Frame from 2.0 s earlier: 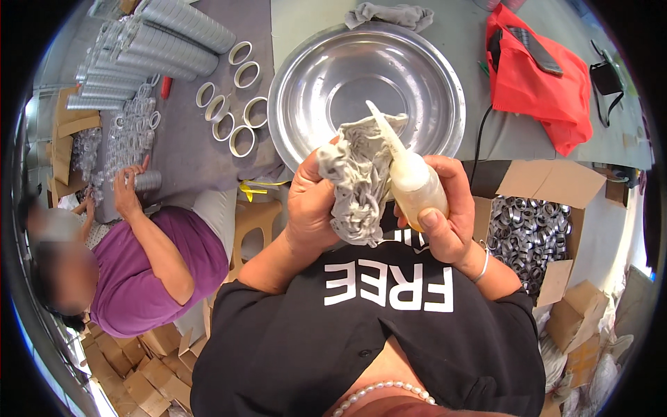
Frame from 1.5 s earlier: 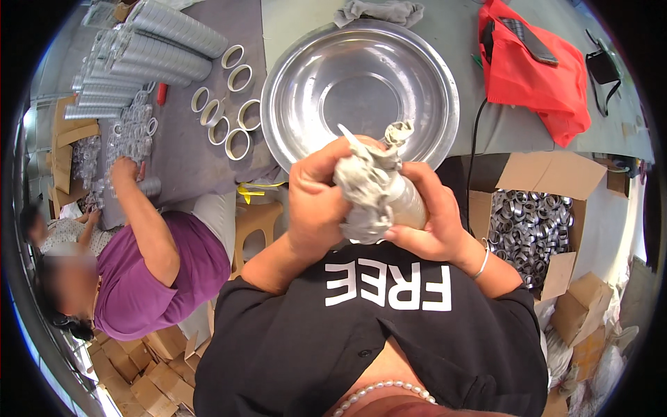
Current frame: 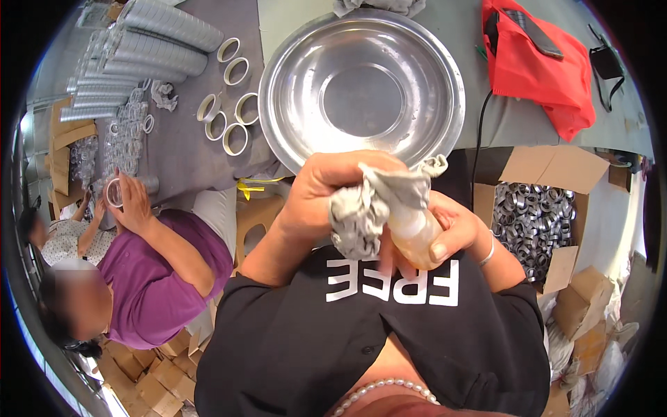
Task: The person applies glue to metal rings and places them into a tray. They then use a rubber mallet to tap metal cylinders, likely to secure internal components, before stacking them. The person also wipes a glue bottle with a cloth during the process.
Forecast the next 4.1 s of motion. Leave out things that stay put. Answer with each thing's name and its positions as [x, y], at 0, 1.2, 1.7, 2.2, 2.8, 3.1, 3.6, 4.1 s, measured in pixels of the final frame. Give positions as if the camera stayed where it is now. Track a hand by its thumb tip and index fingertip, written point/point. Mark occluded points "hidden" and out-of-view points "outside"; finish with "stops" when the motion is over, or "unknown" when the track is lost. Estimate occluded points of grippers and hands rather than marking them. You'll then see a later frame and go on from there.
crumpled off-white cloth: [373, 203] [236, 107] [380, 177] [381, 178] [304, 114] [402, 165] [390, 149] [238, 98]
plastic glue bottle with nozzle: [415, 231] [434, 193] [410, 201] [408, 204] [423, 180] [421, 189] [418, 165] [485, 164]
left hand: [382, 207]/[406, 181] [182, 126]/[215, 86] [362, 164]/[382, 132] [364, 167]/[380, 135] [257, 122]/[297, 90] [396, 158]/[403, 141] [383, 136]/[390, 120] [213, 112]/[224, 76]
right hand: [433, 259]/[372, 225] [407, 226]/[412, 183] [384, 233]/[390, 173] [385, 230]/[393, 183] [404, 186]/[425, 153] [393, 198]/[409, 159] [399, 176]/[413, 141] [496, 190]/[460, 150]

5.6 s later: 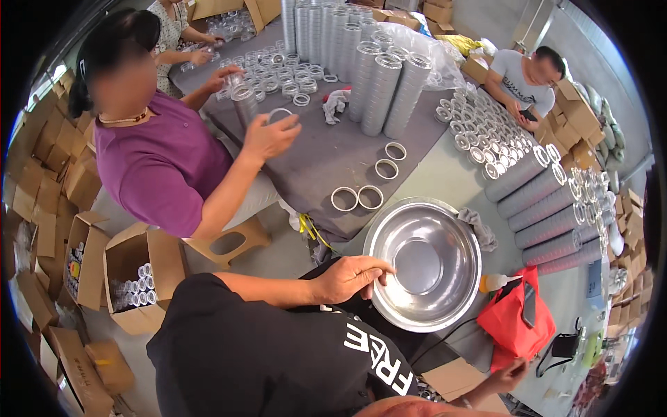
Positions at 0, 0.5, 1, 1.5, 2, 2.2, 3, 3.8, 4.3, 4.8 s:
stainless steel bowl: [422, 265] [428, 264] [561, 342] outside [387, 408] [392, 405] [396, 410] outside [531, 396] [543, 368]
left hand: [382, 273]/[390, 279] [372, 276]/[372, 284] [356, 267]/[361, 266] [388, 276]/[382, 284] [421, 295]/[431, 292] [422, 293]/[430, 292] [423, 292]/[429, 292] [425, 303]/[434, 303] [426, 322]/[427, 318] [386, 222]/[389, 218]
right hand: [524, 361]/[527, 360] [432, 313]/[423, 313] [523, 379]/[522, 375] outside [366, 414]/[365, 413] [373, 406]/[372, 404] [371, 405]/[370, 404] outside [507, 415]/[506, 409] [486, 388]/[485, 384]

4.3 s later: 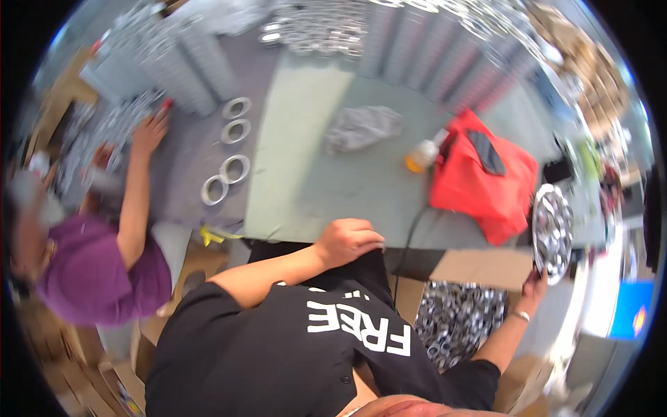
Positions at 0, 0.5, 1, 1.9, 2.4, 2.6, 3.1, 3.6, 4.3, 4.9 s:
stainless steel bowl: [551, 232] [546, 216] stops
orange mallet with red handle: [166, 106] [166, 106] [163, 107] [159, 107] [150, 94] [139, 89] [110, 30] [336, 90] [332, 164] [338, 150]
single metal ring: [236, 131] [236, 131] [236, 131] [236, 131] [236, 131] [236, 131] [236, 131] [236, 131] [223, 139] [180, 142]
left hand: [374, 245]/[372, 240] [254, 189]/[254, 182] [257, 180]/[245, 157] [168, 115]/[162, 116] [161, 101]/[151, 100] [149, 97]/[139, 94] [111, 57]/[99, 63] [323, 206]/[321, 181] [258, 151]/[247, 131] [244, 94]/[208, 98]
right hand: [540, 263]/[535, 257] [492, 265]/[488, 260] [433, 177]/[432, 173] [352, 228]/[358, 233] [340, 227]/[349, 233] [338, 225]/[346, 231] [337, 227]/[345, 232] [334, 107]/[325, 77] [342, 177]/[341, 182] [352, 173]/[345, 180]

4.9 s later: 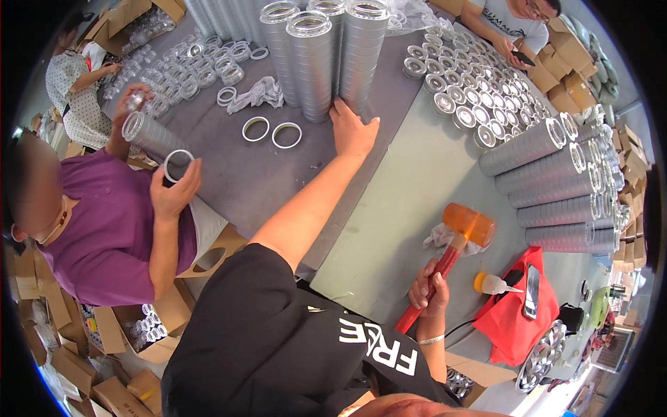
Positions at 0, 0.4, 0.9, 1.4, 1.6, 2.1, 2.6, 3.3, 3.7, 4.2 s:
orange mallet with red handle: [448, 259] [446, 262] [461, 278] [509, 384] outside outside outside [500, 389] [495, 368] [461, 346]
tall stack of metal rings: [362, 57] [367, 49] [421, 125] [433, 259] [430, 266] [442, 328] [443, 314] [446, 309] [441, 312] [446, 329]
left hand: [375, 119]/[334, 97] [373, 105]/[346, 89] [397, 174]/[383, 143] [394, 278]/[392, 243] [392, 279]/[389, 247] [441, 341]/[468, 251] [457, 324]/[469, 262] [459, 317]/[471, 260] [451, 317]/[466, 259] [438, 318]/[454, 242]
right hand: [440, 273]/[430, 272] [434, 272]/[425, 272] [451, 275]/[442, 270] [509, 350]/[516, 321] [520, 381]/[535, 346] [542, 380]/[544, 348] [592, 368]/[578, 341] [561, 347]/[548, 335] [500, 350]/[488, 346] [403, 302]/[440, 279]

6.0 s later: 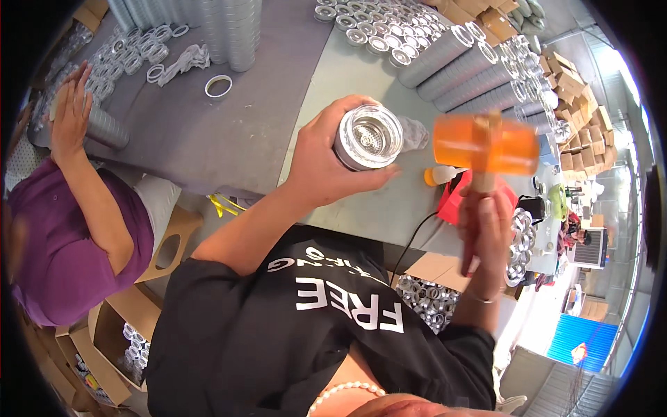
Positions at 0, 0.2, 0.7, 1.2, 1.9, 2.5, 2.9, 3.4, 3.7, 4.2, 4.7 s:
orange mallet with red handle: [482, 188] [525, 140] [560, 138] [414, 189] [400, 187] stops
tall stack of metal rings: [365, 141] [366, 141] [363, 141] [368, 141] [349, 143] [407, 155] [411, 53] [404, 59] [402, 46] [408, 30] [420, 36]
left hand: [395, 174]/[373, 108] [399, 178]/[379, 109] [392, 169]/[373, 105] [386, 168]/[373, 106] [377, 87]/[367, 58] outside/[417, 57] [445, 40]/[434, 10] [372, 103]/[374, 75] [374, 90]/[371, 68] [386, 73]/[382, 54] [252, 57]/[218, 53]
right hand: [486, 193]/[465, 190] [511, 180]/[493, 159] [538, 163]/[524, 162] [411, 199]/[421, 187] [314, 202]/[327, 168] [381, 269]/[327, 229] [362, 108]/[379, 85] [391, 156]/[407, 140] [373, 228]/[379, 217] [370, 227]/[374, 225] [372, 225]/[375, 223]

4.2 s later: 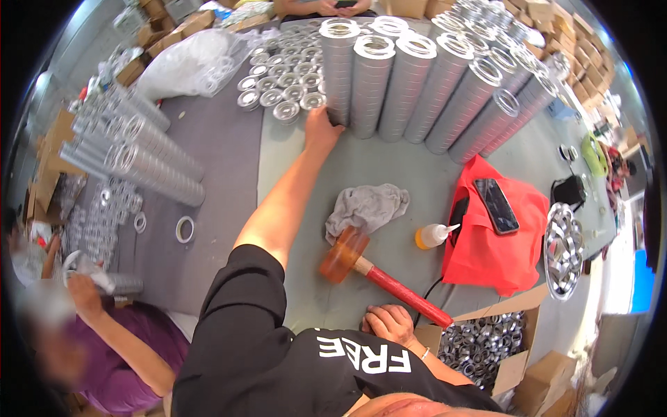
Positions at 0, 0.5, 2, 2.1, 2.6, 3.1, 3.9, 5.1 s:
orange mallet with red handle: [386, 281] [386, 281] [453, 337] [482, 415] [357, 271] hidden [350, 312] [387, 264]
tall stack of metal rings: [159, 176] [168, 165] [280, 274] [281, 272] [294, 262] [296, 262] [281, 242] [310, 321]
left hand: [348, 128]/[334, 109] [208, 181]/[178, 190] [321, 314]/[258, 241] [323, 310]/[271, 233] [326, 278]/[278, 233] [322, 278]/[270, 234] [290, 288]/[238, 233] [345, 339]/[315, 283]
right hand: [371, 316]/[373, 314] [375, 311]/[375, 310] [473, 333]/[465, 294] [478, 372]/[478, 305] [413, 274]/[416, 229] [480, 332]/[479, 283] [304, 289]/[311, 248] [367, 292]/[383, 250]

